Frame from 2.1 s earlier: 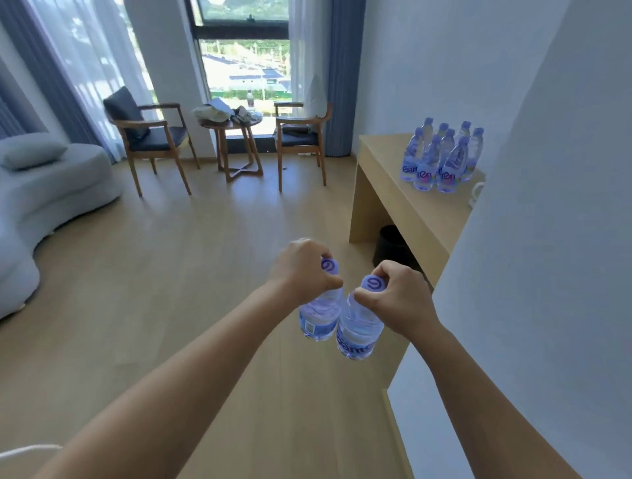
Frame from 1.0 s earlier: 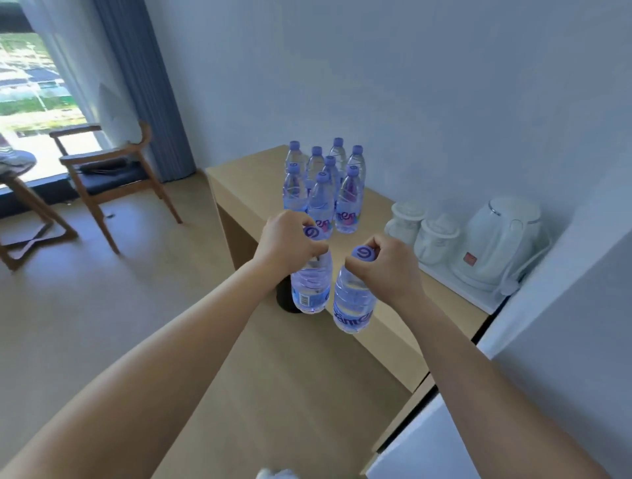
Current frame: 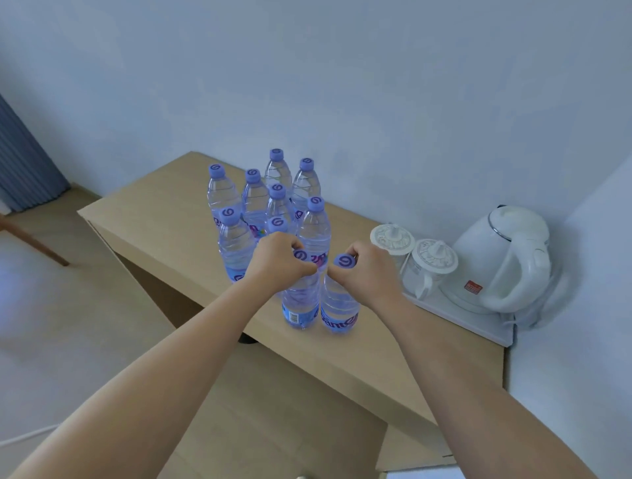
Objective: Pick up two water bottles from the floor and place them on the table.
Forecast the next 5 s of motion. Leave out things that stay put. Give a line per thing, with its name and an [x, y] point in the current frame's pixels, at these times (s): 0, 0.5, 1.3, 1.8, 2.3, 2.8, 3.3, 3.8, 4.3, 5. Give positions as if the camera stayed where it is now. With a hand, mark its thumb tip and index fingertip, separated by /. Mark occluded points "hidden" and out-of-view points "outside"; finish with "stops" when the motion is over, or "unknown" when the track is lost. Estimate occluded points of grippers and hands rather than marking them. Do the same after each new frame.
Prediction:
clear water bottle with blue cap: [341, 296] [342, 299] [339, 281] [339, 281] hidden hidden hidden hidden hidden hidden
left hand: [311, 265]/[298, 261] [318, 253]/[304, 248] [423, 366]/[417, 357] outside outside outside unknown
right hand: [331, 267]/[346, 268] [334, 266]/[353, 270] [429, 388]/[434, 393] outside outside outside unknown

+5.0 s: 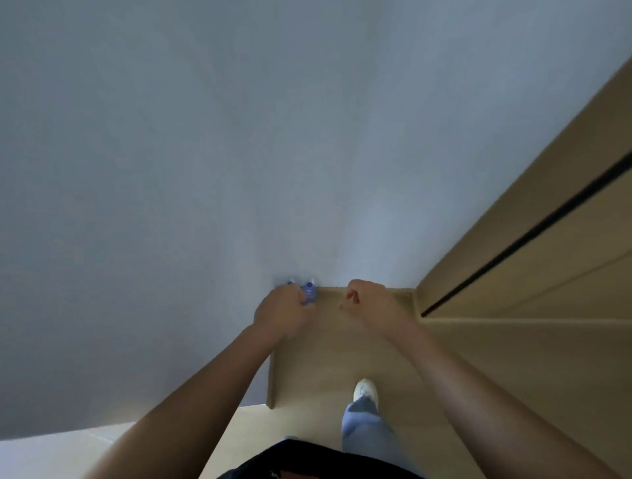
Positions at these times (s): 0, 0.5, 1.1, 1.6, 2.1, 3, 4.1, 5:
small water bottle with blue cap: [292, 285] [292, 285] [292, 285] [292, 285] [293, 290] [294, 292] [233, 427] outside
small water bottle with blue cap: [309, 291] [309, 291] [309, 291] [309, 291] [306, 292] [322, 294] [278, 351] outside
left hand: [310, 298]/[305, 313] [306, 263]/[302, 265] [294, 283]/[289, 281] [292, 288]/[289, 286] [290, 288]/[286, 280] [295, 285]/[289, 283] [211, 416]/[192, 411] unknown
right hand: [344, 297]/[347, 300] [341, 265]/[342, 266] [318, 284]/[319, 278] [311, 290]/[311, 278] [308, 291]/[307, 283] [318, 289]/[320, 282] [266, 352]/[260, 341] outside

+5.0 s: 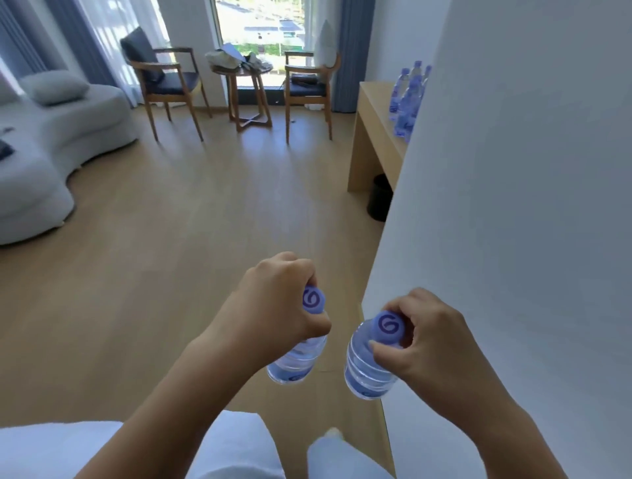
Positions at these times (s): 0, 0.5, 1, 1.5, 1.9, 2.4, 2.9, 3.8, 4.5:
small water bottle with blue cap: [299, 344] [293, 181] [290, 120] [301, 74] [330, 59] [365, 45] [381, 48] [385, 56] [385, 59]
small water bottle with blue cap: [373, 359] [324, 207] [315, 145] [321, 99] [347, 80] [378, 65] [388, 65] [393, 72] [393, 72]
left hand: [322, 309]/[309, 296] [300, 192]/[291, 183] [298, 130]/[292, 125] [314, 86]/[310, 82] [342, 68]/[339, 64] [377, 51]/[375, 48] [392, 58]/[394, 56] [393, 67]/[396, 64] [387, 76]/[394, 72]
right hand: [375, 340]/[379, 329] [321, 198]/[327, 192] [312, 136]/[318, 133] [325, 93]/[330, 92] [351, 73]/[356, 72] [384, 60]/[387, 60] [395, 61]/[397, 59] [402, 59]/[407, 58] [394, 62]/[396, 63]

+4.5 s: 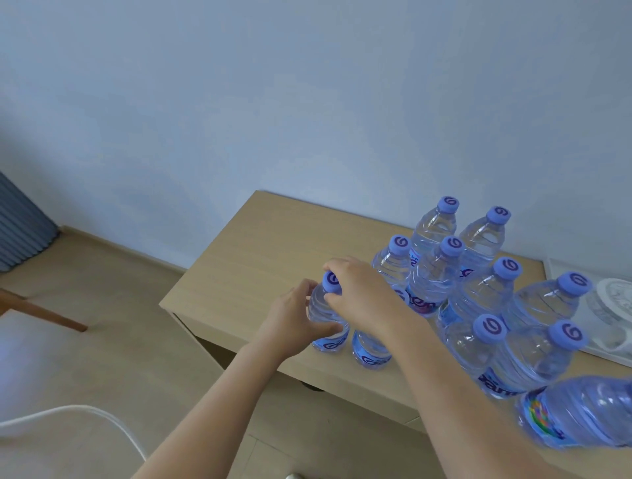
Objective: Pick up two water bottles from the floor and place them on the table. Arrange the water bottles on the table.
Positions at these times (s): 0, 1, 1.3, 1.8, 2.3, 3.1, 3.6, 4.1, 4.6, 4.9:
small water bottle with blue cap: [329, 314] [256, 247] [252, 225] [253, 189] [257, 174] [259, 170] [262, 162] stops
left hand: [341, 326]/[327, 292] [252, 256]/[260, 230] [246, 231]/[254, 212] [246, 194]/[252, 182] [250, 178]/[256, 168] [252, 173]/[255, 166] [272, 207]/[270, 204] [351, 244]/[353, 232] [380, 284]/[391, 259] [382, 288]/[391, 263]
right hand: [336, 286]/[329, 277] [252, 220]/[251, 217] [250, 198]/[246, 192] [249, 163]/[250, 157] [254, 147]/[251, 138] [255, 142]/[251, 133] [274, 155]/[285, 157] [348, 188]/[355, 190] [392, 239]/[398, 244] [390, 248]/[395, 244]

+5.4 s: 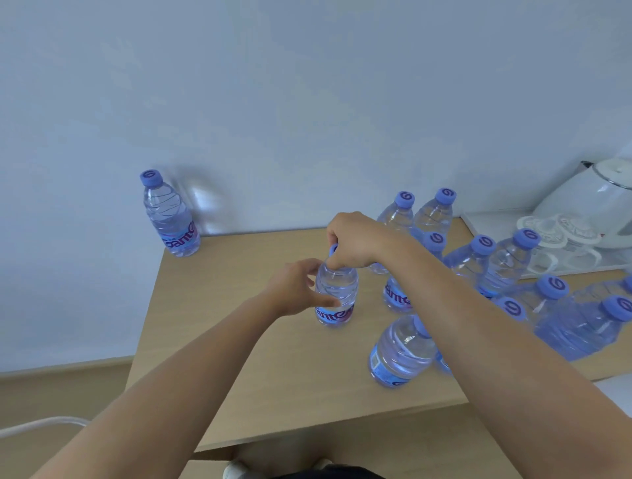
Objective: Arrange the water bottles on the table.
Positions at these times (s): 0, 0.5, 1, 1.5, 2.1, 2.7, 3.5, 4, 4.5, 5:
small water bottle with blue cap: [402, 353] [402, 353] [402, 353] [402, 353] [402, 353] [402, 353] [402, 353] [405, 345] [393, 341] [259, 321]
clear water bottle with blue cap: [336, 288] [228, 285] [161, 276] [155, 256] [160, 245] [160, 241] [157, 232] stops
left hand: [341, 302]/[335, 272] [227, 299]/[224, 271] [158, 286]/[157, 260] [152, 267]/[153, 245] [159, 252]/[152, 231] [155, 257]/[146, 242] [366, 356]/[369, 313] [406, 378]/[404, 319] [404, 368]/[399, 317] [274, 341]/[263, 295]
right hand: [334, 263]/[335, 254] [209, 260]/[212, 253] [133, 243]/[130, 230] [133, 221]/[130, 219] [142, 206]/[133, 197] [146, 218]/[156, 210] [360, 304]/[365, 293] [399, 331]/[433, 300] [389, 326]/[403, 312] [253, 308]/[262, 290]

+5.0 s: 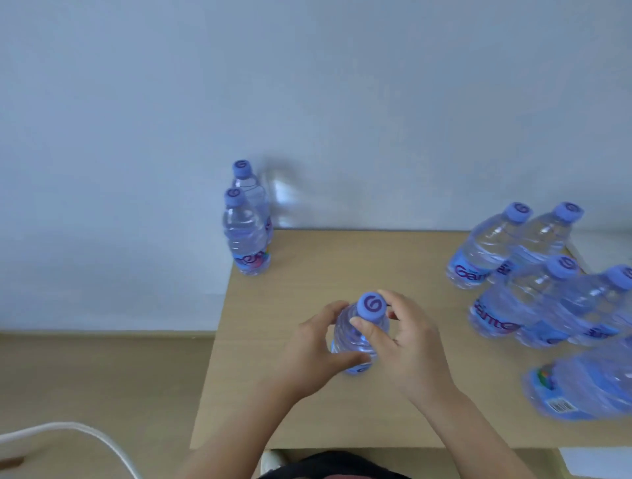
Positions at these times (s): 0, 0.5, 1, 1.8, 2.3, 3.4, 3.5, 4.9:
small water bottle with blue cap: [358, 334] [250, 301] [234, 275] [233, 267] [234, 269] [236, 261] stops
left hand: [371, 357]/[356, 304] [258, 315]/[249, 270] [238, 286]/[231, 247] [235, 276]/[233, 239] [246, 282]/[233, 255] [259, 296]/[238, 312] [283, 297]/[273, 298] [322, 280]/[315, 269]
right hand: [354, 319]/[363, 301] [233, 279]/[243, 262] [216, 251]/[229, 241] [212, 240]/[231, 233] [211, 240]/[239, 236] [240, 252]/[272, 247] [268, 253]/[290, 252] [323, 245]/[329, 246]

